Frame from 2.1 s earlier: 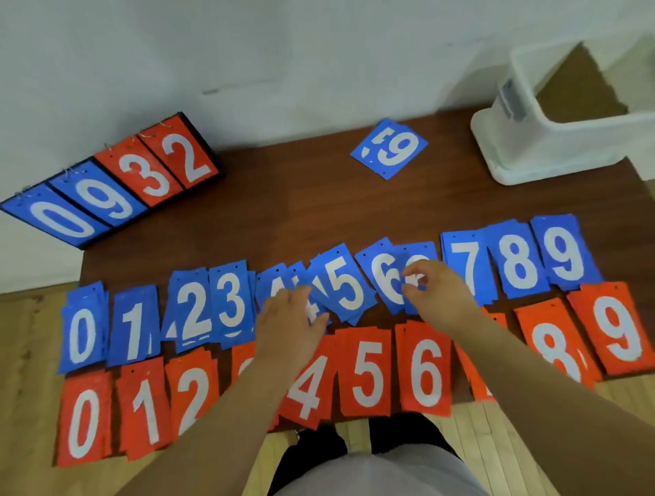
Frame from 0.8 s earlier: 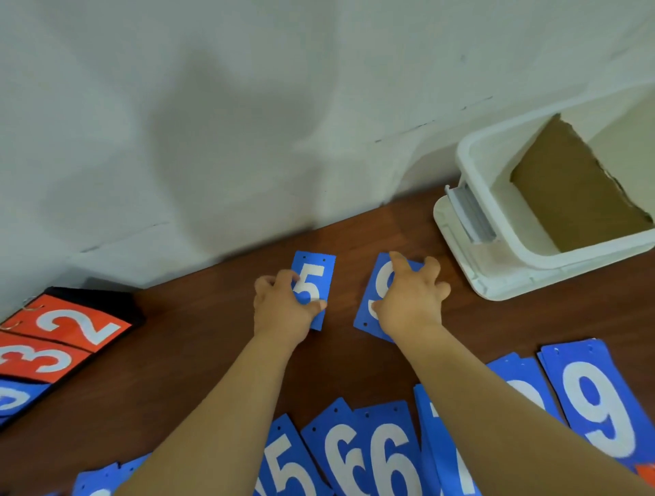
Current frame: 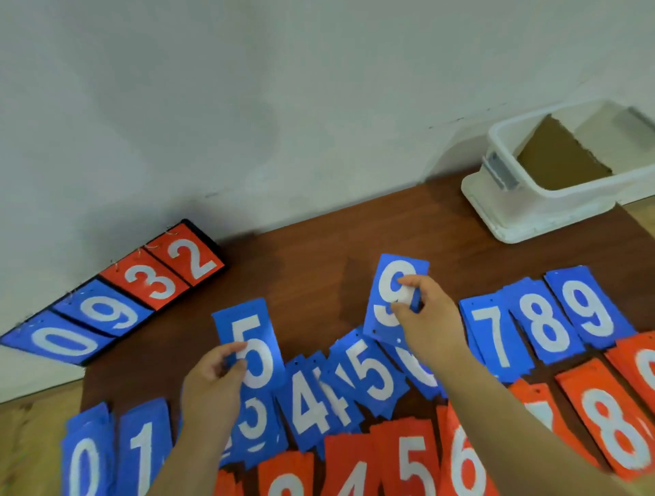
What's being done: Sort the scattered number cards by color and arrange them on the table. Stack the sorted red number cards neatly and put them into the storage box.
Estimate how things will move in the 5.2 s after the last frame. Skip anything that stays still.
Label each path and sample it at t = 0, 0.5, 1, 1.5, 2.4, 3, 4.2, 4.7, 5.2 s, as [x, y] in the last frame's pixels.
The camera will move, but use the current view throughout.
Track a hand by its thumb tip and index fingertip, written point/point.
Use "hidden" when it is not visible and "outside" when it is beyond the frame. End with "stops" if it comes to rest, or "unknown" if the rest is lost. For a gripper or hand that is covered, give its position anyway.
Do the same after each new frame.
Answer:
blue number 5 card: [251, 348] [138, 445] [164, 470] [347, 424] [461, 359] [414, 370] [365, 368] stops
blue number 9 card: [396, 298] [264, 438] [313, 470] [525, 424] [649, 332] [594, 285] [587, 299] stops
left hand: [242, 360]/[245, 344] [146, 436]/[145, 422] [172, 457]/[165, 444] [335, 422]/[337, 409] [450, 359]/[454, 343] [416, 384]/[411, 362] [355, 400]/[334, 369] [326, 487]/[275, 456] outside
right hand: [398, 303]/[399, 283] [305, 398]/[297, 378] [342, 428]/[337, 402] [515, 395]/[510, 369] outside/[641, 294] [564, 307]/[561, 280] [431, 389]/[431, 348] [442, 417]/[437, 354] [403, 470]/[390, 398]

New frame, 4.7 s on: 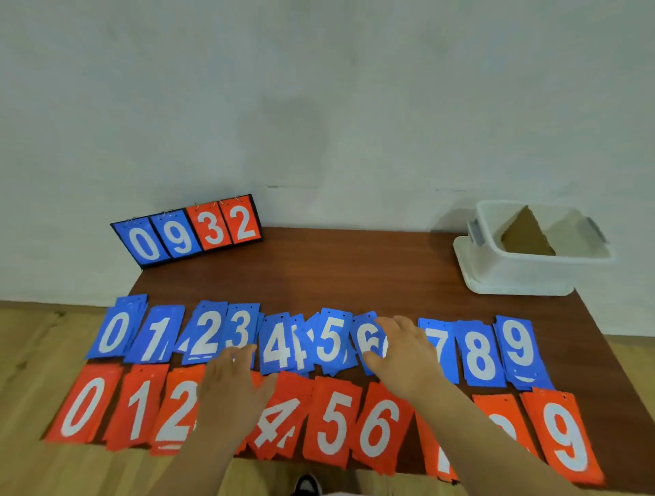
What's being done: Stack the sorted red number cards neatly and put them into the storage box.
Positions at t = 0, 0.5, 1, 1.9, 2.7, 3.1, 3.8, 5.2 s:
stack of red cards with 0 on top: [84, 404] [84, 404] [84, 404] [84, 404] [59, 396] [165, 395] [212, 397] [212, 398]
left hand: [275, 370]/[250, 344] [220, 406]/[190, 385] [63, 428]/[52, 406] [39, 431]/[50, 402] [47, 398]/[48, 379] [120, 408]/[115, 382] [123, 410]/[120, 394] [158, 405]/[155, 389]
right hand: [365, 349]/[378, 316] [328, 370]/[338, 334] [174, 386]/[199, 351] [75, 413]/[95, 388] [66, 392]/[82, 372] [174, 393]/[181, 370] [217, 391]/[221, 369] [222, 394]/[219, 377]

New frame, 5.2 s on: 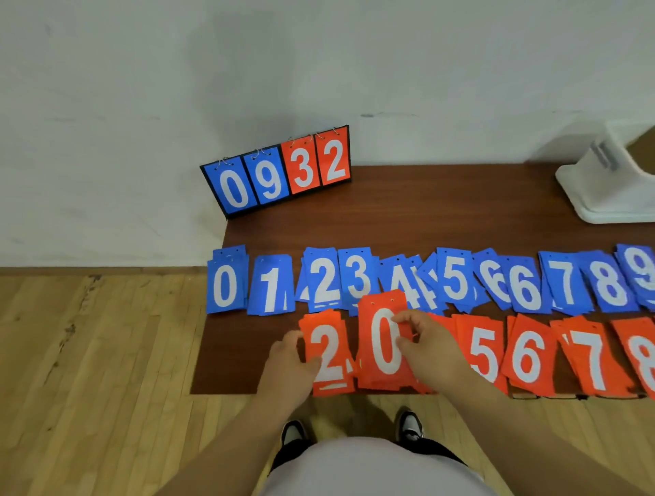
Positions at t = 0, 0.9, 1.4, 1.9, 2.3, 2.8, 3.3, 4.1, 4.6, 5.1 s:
stack of red cards with 0 on top: [386, 339] [438, 340] [377, 351] [365, 355] [449, 340] [500, 340] [479, 339] [448, 334] [509, 344] [542, 342]
pile of red 2 cards: [327, 352] [329, 356] [308, 369] [334, 391] hidden hidden hidden hidden hidden hidden
pile of red 3 cards: [381, 352] [381, 352] [383, 351] [385, 350] [386, 349] [386, 350] [374, 352] [410, 334] hidden hidden
pile of red 4 cards: [431, 344] [431, 344] [431, 344] [431, 344] [431, 344] [431, 344] [431, 344] [433, 346] [434, 347] [427, 359]
left hand: [323, 349]/[307, 335] [340, 368]/[321, 347] [304, 373]/[301, 340] [330, 366]/[350, 345] [385, 352]/[365, 334] [402, 365]/[385, 342] [370, 352]/[372, 342] [401, 321]/[416, 320] [449, 338]/[428, 318] [459, 375]/[416, 332]
right hand: [399, 335]/[392, 318] [454, 333]/[439, 315] [393, 346]/[377, 327] [372, 358]/[365, 337] [461, 339]/[452, 324] [508, 333]/[494, 322] [486, 331]/[472, 324] [453, 336]/[441, 323] [514, 342]/[510, 330] [546, 334]/[541, 325]

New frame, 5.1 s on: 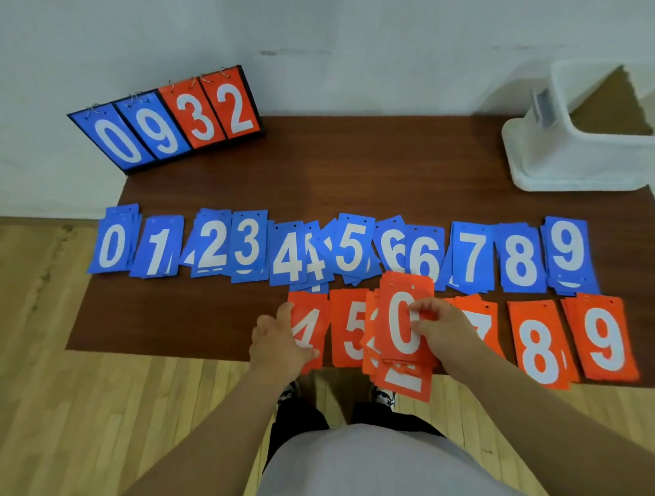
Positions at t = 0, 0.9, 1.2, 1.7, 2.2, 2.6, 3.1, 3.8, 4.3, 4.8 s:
stack of red cards with 0 on top: [403, 322] [306, 313] [297, 325] [427, 330] [478, 330] [455, 321] [380, 314] [515, 337] [573, 350] [534, 339]
pile of red 4 cards: [307, 329] [248, 313] hidden hidden hidden hidden hidden hidden hidden hidden
pile of red 5 cards: [351, 327] [351, 327] [351, 327] [354, 328] [353, 330] [334, 335] [319, 315] hidden hidden hidden
pile of red 6 cards: [405, 324] [405, 324] [405, 324] [405, 324] [405, 324] [405, 324] [408, 328] [411, 333] [417, 339] [435, 340]
left hand: [321, 349]/[289, 303] [244, 309]/[256, 296] [264, 314]/[276, 307] [353, 327]/[325, 298] [363, 338]/[339, 306] [331, 332]/[323, 307] [320, 309]/[330, 285] [405, 342]/[379, 311] [428, 348]/[401, 307] [430, 345]/[436, 321]
right hand: [412, 314]/[407, 305] [323, 312]/[314, 296] [312, 326]/[305, 309] [441, 326]/[431, 313] [491, 326]/[481, 313] [464, 317]/[456, 304] [392, 312]/[383, 295] [529, 336]/[521, 321] [589, 349]/[577, 333] [547, 336]/[539, 320]

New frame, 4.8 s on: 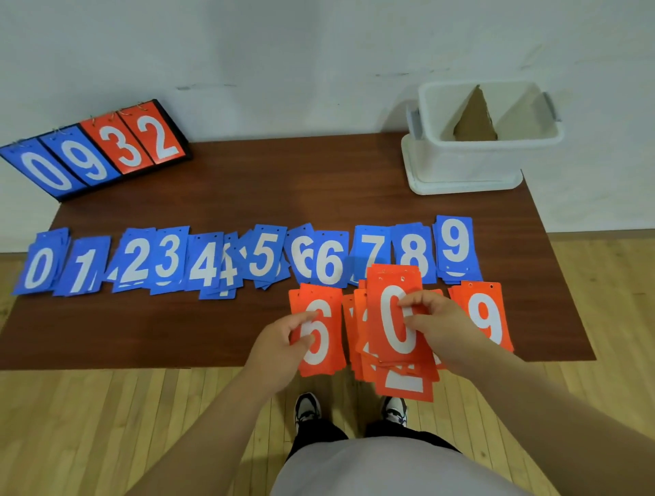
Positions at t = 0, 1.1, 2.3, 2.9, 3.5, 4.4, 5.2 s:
stack of red cards with 0 on top: [397, 320] [454, 317] [403, 308] [468, 319] [558, 328] [468, 306] [609, 326]
pile of red 7 cards: [351, 332] [369, 327] [350, 320] hidden hidden hidden hidden
pile of red 8 cards: [417, 323] [417, 323] [417, 323] [417, 323] [432, 329] [425, 322] hidden
left hand: [311, 334]/[318, 312] [370, 324]/[345, 298] [356, 302]/[364, 289] [412, 324]/[397, 302] [442, 338]/[405, 304] [425, 295]/[427, 283] [507, 326]/[462, 286]
right hand: [409, 316]/[399, 302] [466, 314]/[458, 303] [415, 304]/[406, 291] [481, 316]/[474, 303] [567, 317]/[561, 311] [472, 297]/[468, 289] [621, 318]/[616, 312]

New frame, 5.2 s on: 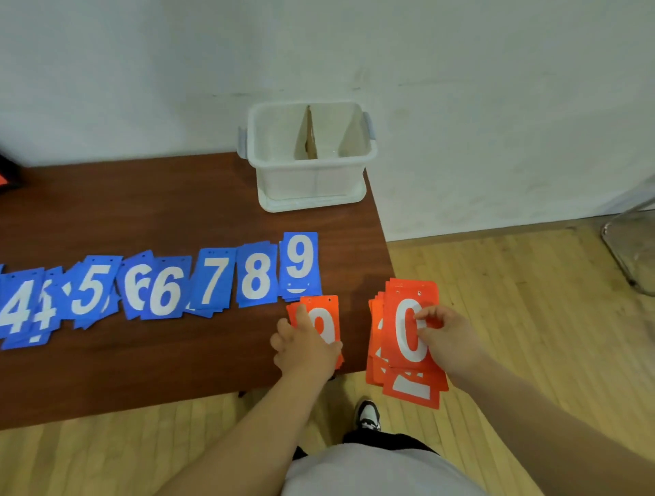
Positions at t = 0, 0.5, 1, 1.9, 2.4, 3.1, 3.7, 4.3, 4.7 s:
stack of red cards with 0 on top: [410, 331] [425, 331] [363, 317] [336, 287] [356, 256] [360, 279] [365, 293] stops
pile of red 9 cards: [317, 330] [341, 346] [328, 318] hidden hidden hidden hidden hidden hidden
left hand: [338, 340]/[297, 304] [347, 355]/[329, 325] [350, 321]/[328, 289] [322, 276]/[320, 225] [339, 254]/[321, 214] [353, 279]/[353, 259] [343, 277]/[350, 271] [340, 275]/[346, 263] [356, 293]/[354, 272]
right hand: [421, 322]/[414, 317] [432, 319]/[429, 314] [369, 301]/[367, 299] [355, 292]/[340, 268] [380, 249]/[385, 235] [377, 259]/[371, 262] [393, 273]/[382, 277] [399, 276]/[387, 273] [397, 268]/[380, 280]

